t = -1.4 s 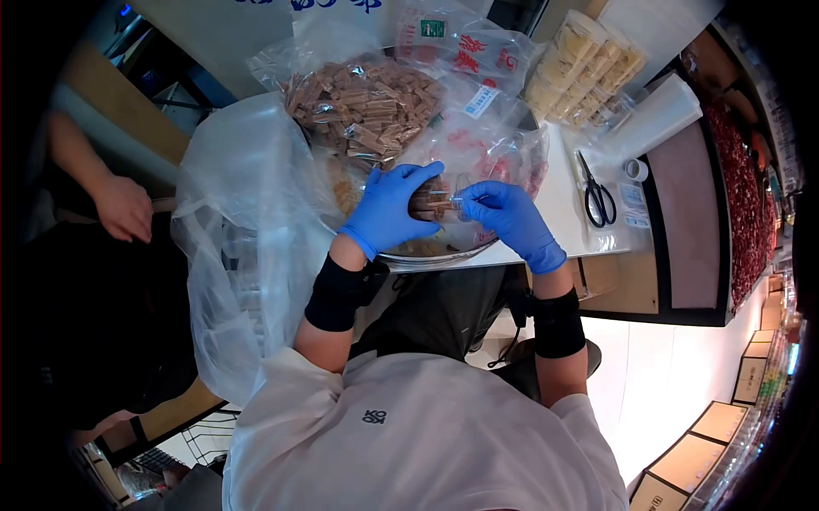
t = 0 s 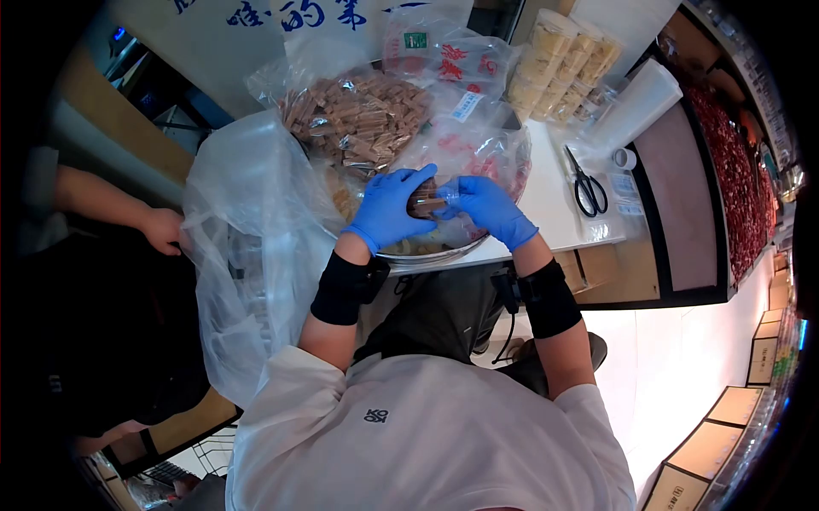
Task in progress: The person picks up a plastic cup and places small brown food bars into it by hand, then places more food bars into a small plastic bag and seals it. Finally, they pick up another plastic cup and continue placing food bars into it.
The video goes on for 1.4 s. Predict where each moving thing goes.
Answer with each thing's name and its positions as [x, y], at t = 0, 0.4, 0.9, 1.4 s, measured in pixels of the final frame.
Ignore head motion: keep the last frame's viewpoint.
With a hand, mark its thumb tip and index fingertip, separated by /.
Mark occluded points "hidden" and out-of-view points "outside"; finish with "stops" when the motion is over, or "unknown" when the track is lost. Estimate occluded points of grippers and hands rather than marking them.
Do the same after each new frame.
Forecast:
right hand: [445, 191]/[438, 194] [452, 185]/[442, 200] [471, 166]/[448, 184] [466, 177]/[450, 179]

